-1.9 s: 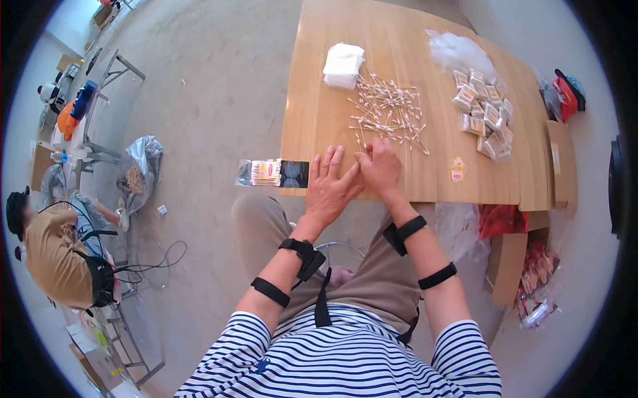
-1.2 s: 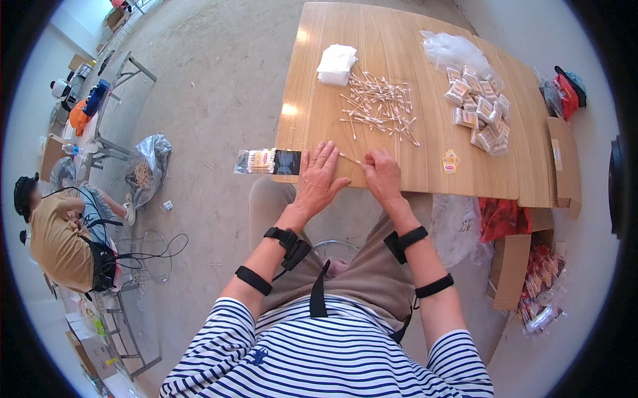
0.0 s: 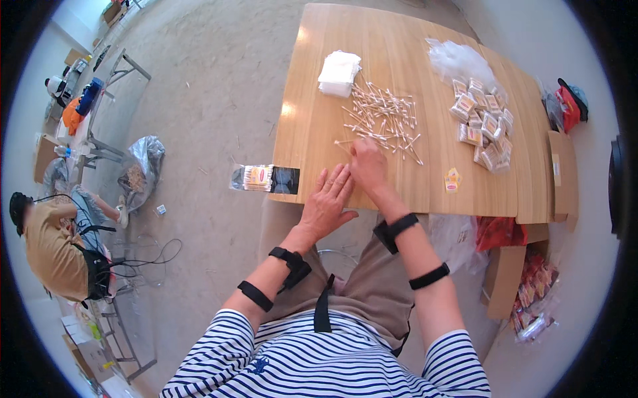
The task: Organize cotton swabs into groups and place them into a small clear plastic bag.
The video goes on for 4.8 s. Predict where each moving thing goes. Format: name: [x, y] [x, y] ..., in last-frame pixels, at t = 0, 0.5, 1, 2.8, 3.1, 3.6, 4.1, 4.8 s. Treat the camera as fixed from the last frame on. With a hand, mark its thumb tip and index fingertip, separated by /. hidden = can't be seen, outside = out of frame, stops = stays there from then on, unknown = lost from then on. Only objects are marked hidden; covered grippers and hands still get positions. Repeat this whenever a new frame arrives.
right hand: [355, 153]/[358, 150] [361, 152]/[362, 150] [374, 163]/[376, 162] [381, 166]/[381, 163] [368, 159]/[369, 158] [370, 155]/[374, 153] [369, 155]/[370, 155] [370, 145]/[370, 145]

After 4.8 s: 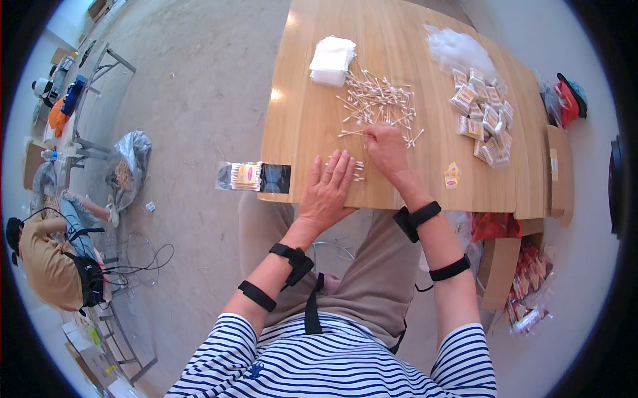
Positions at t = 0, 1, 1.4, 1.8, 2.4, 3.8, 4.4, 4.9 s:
right hand: [366, 137]/[365, 137] [365, 114]/[365, 112] [372, 141]/[373, 142] [364, 149]/[363, 150] [360, 146]/[358, 145] [357, 128]/[354, 126] [358, 140]/[358, 142] [359, 147]/[361, 147]

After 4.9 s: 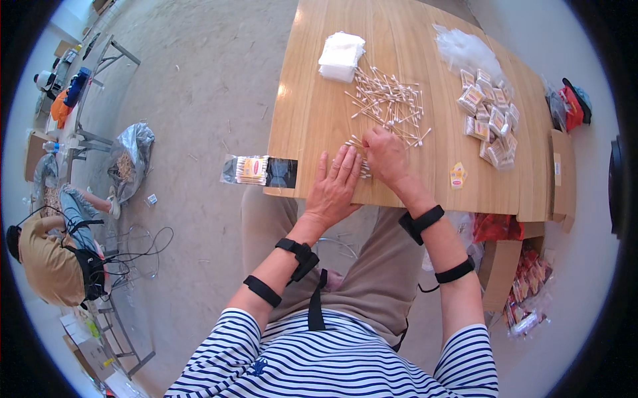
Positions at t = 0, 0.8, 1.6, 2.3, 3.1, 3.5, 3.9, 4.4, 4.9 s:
right hand: [367, 145]/[368, 145] [377, 152]/[375, 149] [367, 151]/[367, 150] [377, 129]/[377, 125] [394, 111]/[398, 112] [373, 132]/[373, 131] [367, 142]/[368, 142] [397, 129]/[400, 128] [375, 145]/[375, 146]

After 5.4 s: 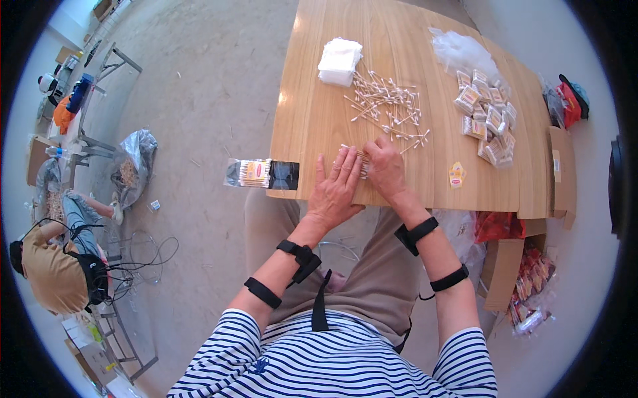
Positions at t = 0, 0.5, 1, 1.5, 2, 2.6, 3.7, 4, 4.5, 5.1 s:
bunch of cotton swabs: [364, 166] [359, 167] [337, 171] [325, 169] [322, 170] [334, 171] hidden hidden [322, 174] [296, 174]
left hand: [361, 208]/[358, 158] [354, 211]/[355, 152] [325, 200]/[331, 158] [324, 208]/[317, 156] [323, 205]/[314, 152] [321, 200]/[321, 155] [331, 197]/[342, 158] [330, 198]/[350, 162] [251, 190]/[255, 191] [249, 166]/[254, 167]
right hand: [368, 155]/[368, 153] [354, 207]/[367, 154] [342, 190]/[348, 154] [335, 187]/[337, 155] [332, 187]/[332, 154] [343, 204]/[357, 158] [326, 192]/[330, 157] [324, 190]/[329, 156] [333, 192]/[333, 159] [306, 190]/[310, 159]

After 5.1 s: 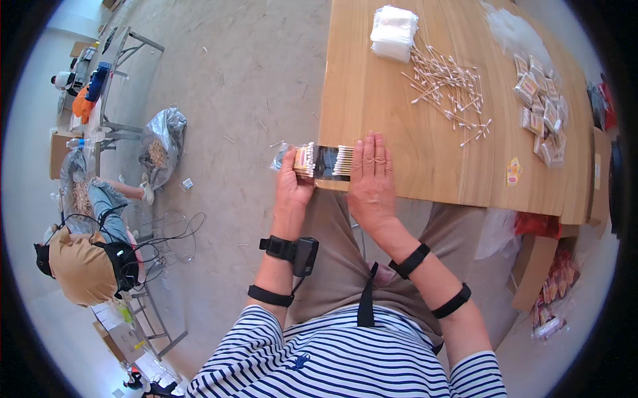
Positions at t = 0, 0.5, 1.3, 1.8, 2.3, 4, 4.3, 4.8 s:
bunch of cotton swabs: [347, 160] [317, 160] [311, 161] [314, 161] [321, 161] [308, 159] [306, 161] [301, 161]
right hand: [356, 177]/[361, 143] [333, 174]/[336, 142] [327, 172]/[333, 139] [324, 187]/[334, 141] [328, 185]/[345, 137] [325, 189]/[337, 137] [324, 187]/[333, 138] [324, 183]/[329, 135]

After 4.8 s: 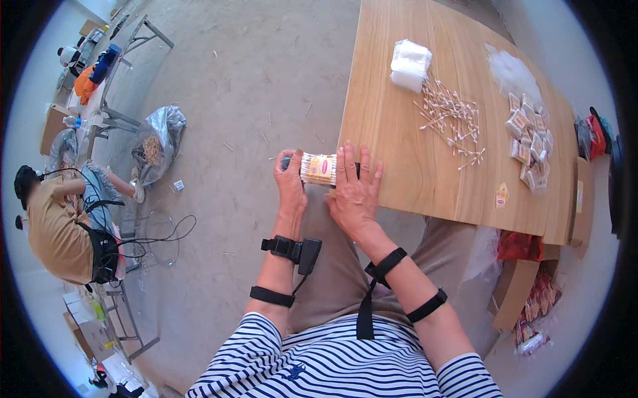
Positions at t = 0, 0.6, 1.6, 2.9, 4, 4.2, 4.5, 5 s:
cotton swab: hidden hidden hidden [437, 166] [427, 182] [431, 186] [417, 181] [417, 181]
left hand: [298, 150]/[298, 156] [294, 148]/[294, 154] [404, 190]/[404, 160] [408, 188]/[407, 162] [413, 210]/[413, 166] [417, 214]/[414, 165] stops
right hand: [330, 196]/[342, 150] [329, 188]/[342, 154] [411, 176]/[429, 151] [439, 178]/[440, 173] [434, 179]/[435, 176] [442, 186]/[444, 183] [429, 174]/[430, 170] [428, 160]/[430, 156]

